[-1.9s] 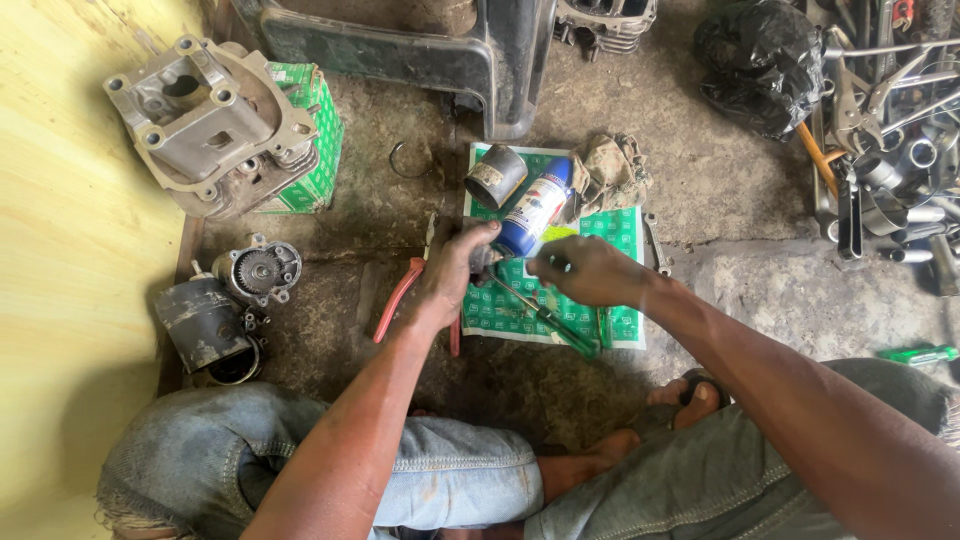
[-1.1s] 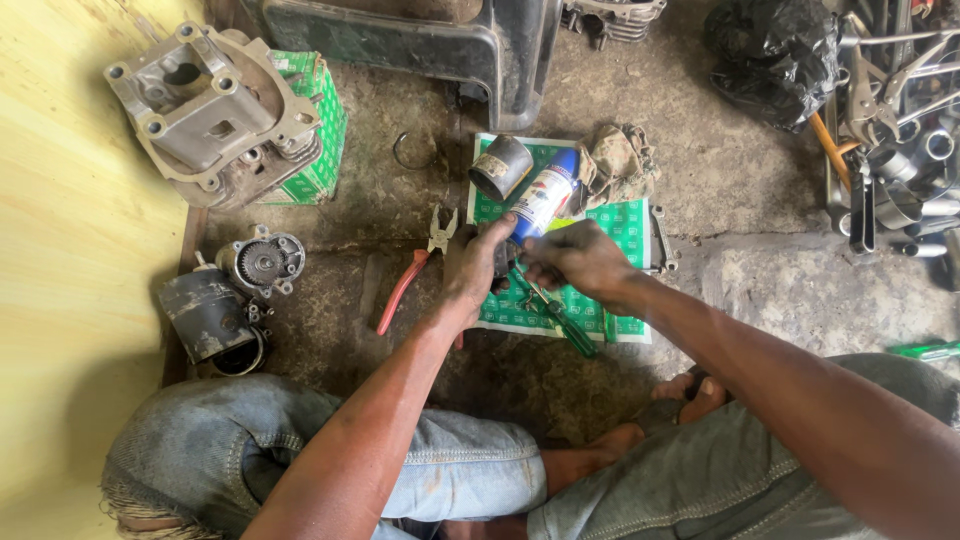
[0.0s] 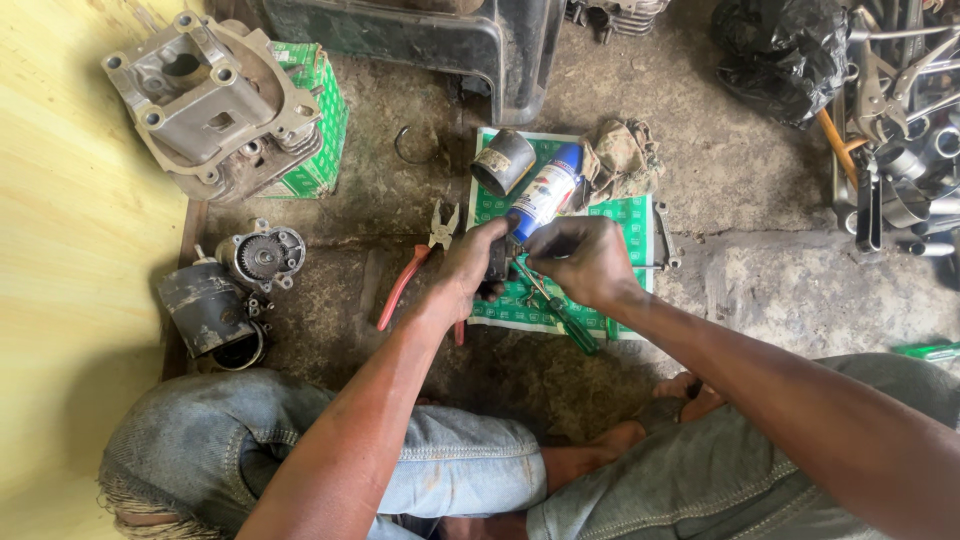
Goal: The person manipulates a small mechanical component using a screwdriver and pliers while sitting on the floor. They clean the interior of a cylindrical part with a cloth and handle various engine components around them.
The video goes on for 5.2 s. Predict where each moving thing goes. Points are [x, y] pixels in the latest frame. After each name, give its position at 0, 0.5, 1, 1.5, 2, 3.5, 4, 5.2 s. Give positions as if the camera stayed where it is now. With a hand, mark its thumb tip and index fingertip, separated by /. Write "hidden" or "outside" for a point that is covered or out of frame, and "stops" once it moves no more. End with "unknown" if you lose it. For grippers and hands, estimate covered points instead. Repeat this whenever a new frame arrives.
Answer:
cylindrical metal motor end cap: [495, 261] [488, 254] [441, 224] [441, 222] [445, 232] [433, 218] [446, 212] [461, 228]
red-handled pliers: [430, 260] [430, 260] [430, 260] [430, 260] [430, 260] [541, 289] [534, 273] [531, 250]
dirty beige rag: [619, 159] [619, 159] [619, 159] [619, 159] [621, 183] [623, 211] stops
left hand: [505, 217]/[517, 248] [497, 213]/[502, 240] [433, 180]/[446, 206] [439, 176]/[447, 205] [471, 189]/[443, 226] [432, 170]/[426, 178] [460, 171]/[407, 166] [441, 182]/[476, 213]
right hand: [537, 261]/[535, 256] [551, 279]/[540, 264] [512, 291]/[492, 272] [523, 310]/[523, 315] [609, 206]/[595, 182] [555, 315]/[527, 301] [564, 323]/[532, 299] [577, 301]/[554, 292]

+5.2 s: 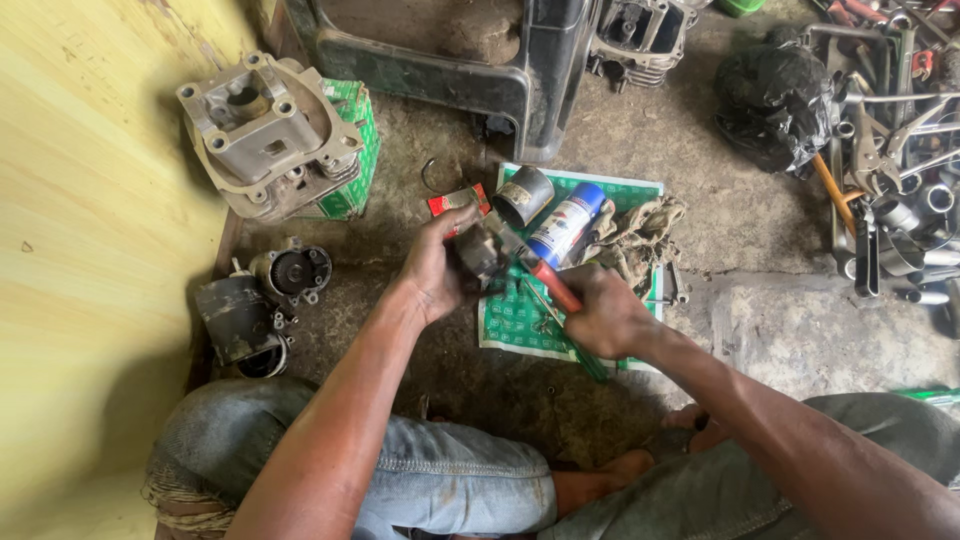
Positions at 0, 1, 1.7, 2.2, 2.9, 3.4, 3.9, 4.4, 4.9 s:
cylindrical metal motor end cap: [477, 252] [486, 271] [475, 262] [467, 259] [481, 267] [464, 251] [467, 259] [423, 232] [494, 271]
red-handled pliers: [545, 274] [545, 278] [542, 283] [544, 286] [547, 292] [542, 283] [545, 286] [523, 307] [505, 353]
left hand: [461, 208]/[492, 238] [458, 202]/[471, 234] [454, 213]/[502, 266] [424, 209]/[468, 241] [478, 243]/[500, 282] [455, 223]/[489, 274] [482, 262]/[475, 261] [418, 213]/[429, 237] [503, 305]/[503, 265]
right hand: [586, 325]/[563, 315] [586, 327]/[559, 295] [571, 325]/[566, 316] [574, 328]/[569, 326] [570, 330]/[554, 318] [566, 323]/[558, 321] [558, 314]/[553, 322] [552, 341]/[538, 337] [544, 262]/[533, 286]

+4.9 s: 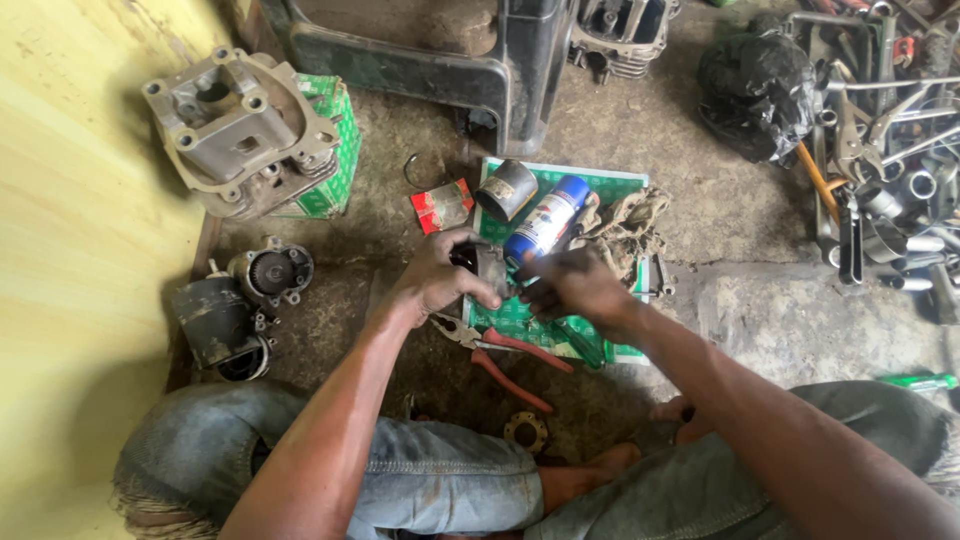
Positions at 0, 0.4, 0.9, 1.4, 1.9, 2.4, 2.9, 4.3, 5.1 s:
right hand: [532, 257]/[522, 281] [531, 277]/[521, 287] [552, 280]/[536, 263] [534, 282]/[529, 295] [545, 277]/[530, 261] [530, 281]/[519, 287] [545, 281]/[527, 262] [555, 275]/[540, 256] [534, 279]/[526, 276]

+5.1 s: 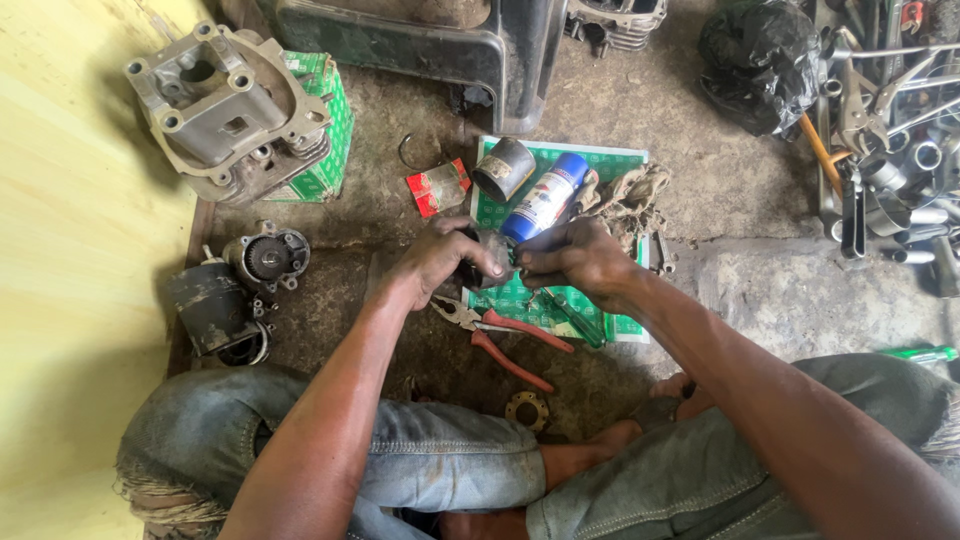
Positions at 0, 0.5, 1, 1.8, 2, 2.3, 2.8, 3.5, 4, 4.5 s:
cylindrical metal motor end cap: [486, 256] [463, 250] [475, 249] [462, 238] [463, 238] [457, 242] [430, 246] [416, 215] [430, 236] [442, 250]
dirty beige rag: [622, 204] [622, 204] [622, 204] [622, 204] [622, 204] [611, 204] [596, 219] [595, 216] [612, 222] [614, 219]
small green screwdriver: hidden hidden hidden hidden hidden [604, 313] [604, 313] [604, 313] [604, 313] [565, 295]
left hand: [489, 276]/[495, 251] [473, 228]/[472, 237] [482, 217]/[479, 216] [450, 196]/[471, 219] [448, 200]/[472, 206] [440, 232]/[460, 203] [440, 264]/[413, 199] [425, 257]/[406, 188] [392, 217]/[420, 200] [427, 216]/[444, 213]
right hand: [531, 259]/[522, 256] [532, 311]/[530, 309] [521, 278]/[522, 273] [553, 368]/[566, 359] [537, 314]/[538, 307] [597, 238]/[614, 192] [600, 234]/[616, 217] [602, 235]/[625, 229] [604, 242]/[626, 227] [588, 251]/[588, 252]

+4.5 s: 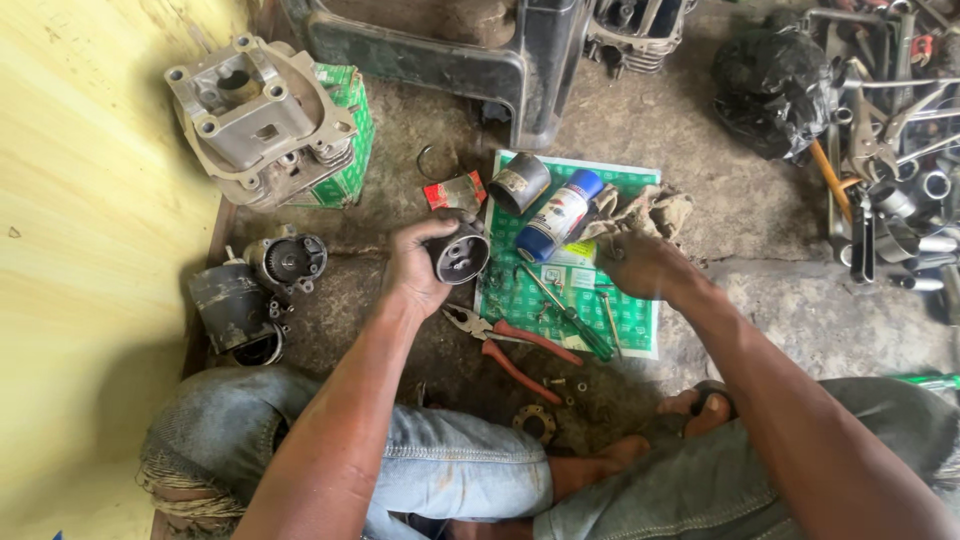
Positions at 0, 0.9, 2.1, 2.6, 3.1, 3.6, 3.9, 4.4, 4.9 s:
cylindrical metal motor end cap: [459, 256] [469, 255] [438, 252] [436, 247] [447, 254] stops
small green screwdriver: [579, 304] [503, 265] [479, 273] [481, 269] [481, 267] [483, 263] [484, 264] [481, 266] [468, 264]
left hand: [446, 223]/[462, 220] [466, 222]/[471, 220] [426, 216]/[433, 210] [423, 210]/[432, 212] [438, 219]/[441, 224] [434, 218]/[443, 220] [442, 222]/[449, 225] [433, 216]/[441, 219] [433, 216]/[439, 217]
right hand: [602, 262]/[601, 263] [500, 268]/[502, 260] [468, 269]/[475, 269] [469, 266]/[478, 271] [473, 266]/[479, 264] [473, 260]/[485, 260] [471, 263]/[480, 260] [471, 264]/[478, 256] [467, 271]/[476, 262]

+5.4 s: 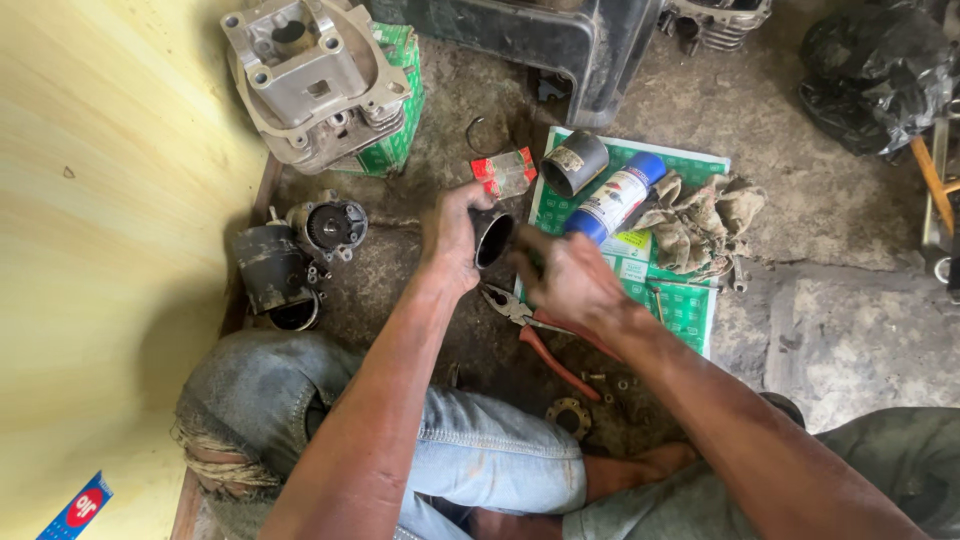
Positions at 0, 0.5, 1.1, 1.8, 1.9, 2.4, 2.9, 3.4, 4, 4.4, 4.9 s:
cylindrical metal motor end cap: [492, 239] [487, 238] [489, 228] [492, 234] [493, 234] [489, 225] [486, 226] [477, 218] [481, 223] [476, 216] [481, 215]
small green screwdriver: [528, 255] [524, 245] [525, 244] [530, 248] [532, 251] [504, 250] [518, 272] [522, 259] [505, 279] [507, 269] [516, 264]
left hand: [485, 200]/[489, 204] [483, 199]/[487, 204] [480, 195]/[484, 200] [476, 198]/[488, 196] [480, 196]/[488, 194] [459, 194]/[481, 183] [470, 196]/[479, 186] [457, 192]/[468, 180] [462, 192]/[471, 184] [452, 192]/[464, 183] [462, 190]/[478, 181]
right hand: [522, 257]/[519, 242] [521, 245]/[524, 235] [514, 261]/[511, 243] [515, 254]/[520, 246] [515, 256]/[524, 251] [508, 264]/[513, 260] [497, 270]/[496, 264] [515, 260]/[513, 258] [494, 278]/[498, 276] [494, 270]/[499, 272] [500, 272]/[505, 271]

